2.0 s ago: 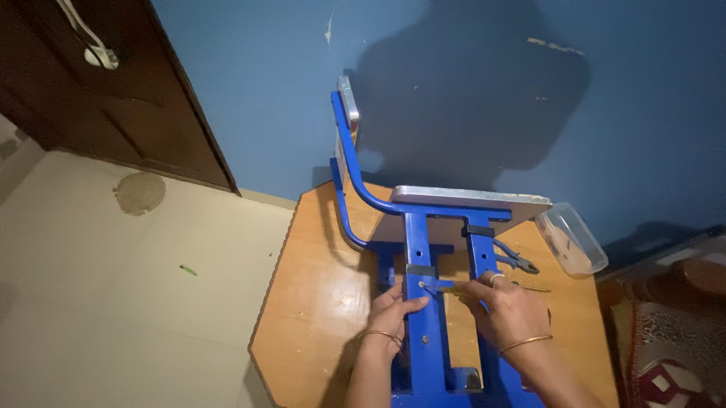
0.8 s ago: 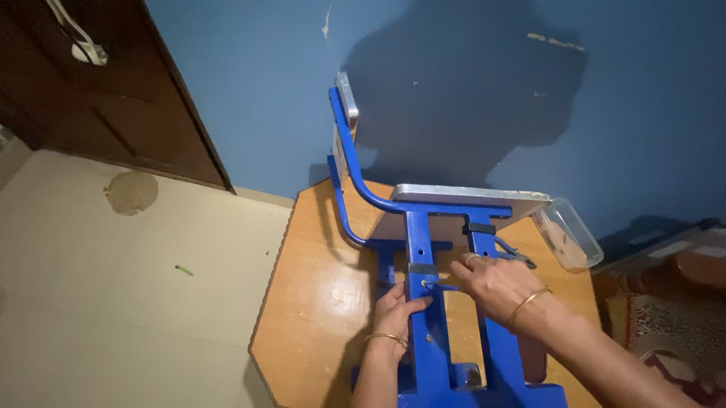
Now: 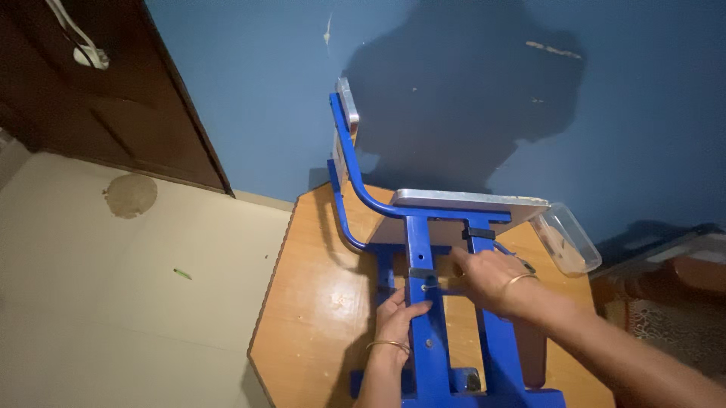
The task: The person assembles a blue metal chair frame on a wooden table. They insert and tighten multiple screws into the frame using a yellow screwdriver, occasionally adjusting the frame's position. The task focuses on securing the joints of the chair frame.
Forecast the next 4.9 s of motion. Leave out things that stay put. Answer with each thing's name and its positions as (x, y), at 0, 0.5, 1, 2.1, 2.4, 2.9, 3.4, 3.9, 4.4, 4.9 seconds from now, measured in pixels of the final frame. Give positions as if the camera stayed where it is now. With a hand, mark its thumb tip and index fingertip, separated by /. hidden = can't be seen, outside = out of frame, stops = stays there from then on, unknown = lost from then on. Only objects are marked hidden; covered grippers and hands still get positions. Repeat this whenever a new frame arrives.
right hand: (449, 287)/(456, 273) (457, 296)/(460, 280) (451, 296)/(449, 283) (456, 296)/(472, 286) (449, 283)/(447, 265) (466, 281)/(473, 274) (453, 288)/(473, 286) (457, 293)/(473, 295) (452, 291)/(474, 293) (452, 286)/(460, 283)

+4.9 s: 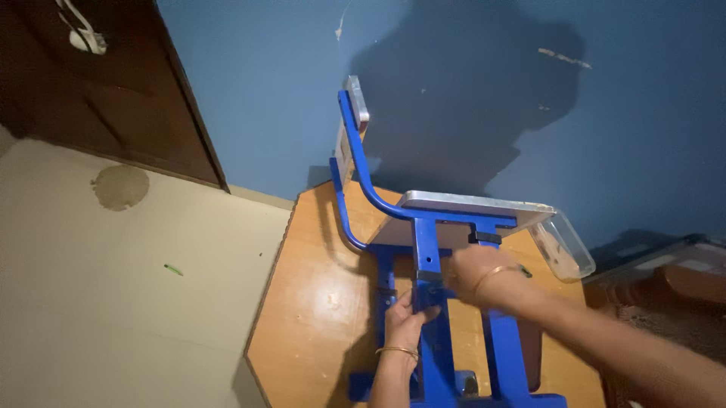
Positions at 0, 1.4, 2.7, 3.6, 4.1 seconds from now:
yellow screwdriver: (449, 283) (447, 294) (581, 326) (532, 307) (537, 309)
blue metal chair frame: (439, 249) (439, 250) (420, 257) stops
left hand: (438, 312)/(433, 287) (440, 310)/(432, 286) (563, 308)/(557, 279) (518, 316)/(514, 311) (526, 308)/(524, 303)
right hand: (459, 287)/(466, 285) (456, 310)/(458, 308) (566, 321)/(567, 333) (527, 310)/(529, 309) (528, 305)/(530, 304)

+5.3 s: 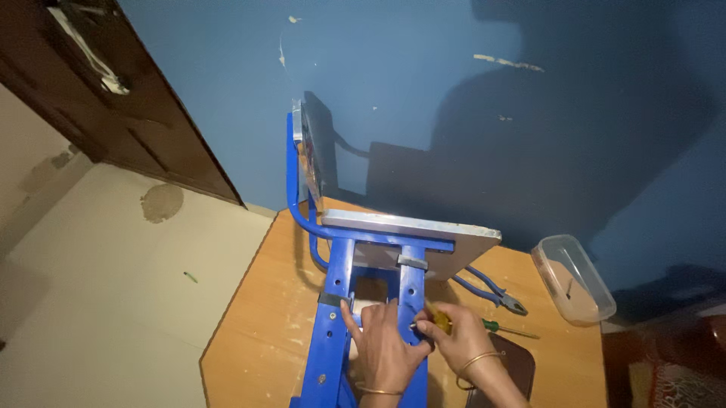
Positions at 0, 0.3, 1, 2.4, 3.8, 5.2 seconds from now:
yellow screwdriver: (438, 317) (431, 312) (418, 312) (433, 335) (404, 335) (426, 330)
blue metal chair frame: (369, 272) (371, 269) (369, 274) (369, 277) (371, 287) (372, 292)
left hand: (427, 337)/(402, 306) (408, 353)/(388, 346) (424, 336)/(398, 300) (397, 343)/(389, 319) (398, 355)/(403, 329) (411, 345)/(390, 309)
right hand: (421, 326)/(425, 320) (422, 324)/(426, 320) (419, 335)/(420, 326) (412, 337)/(416, 335) (402, 347)/(404, 328) (401, 342)/(415, 350)

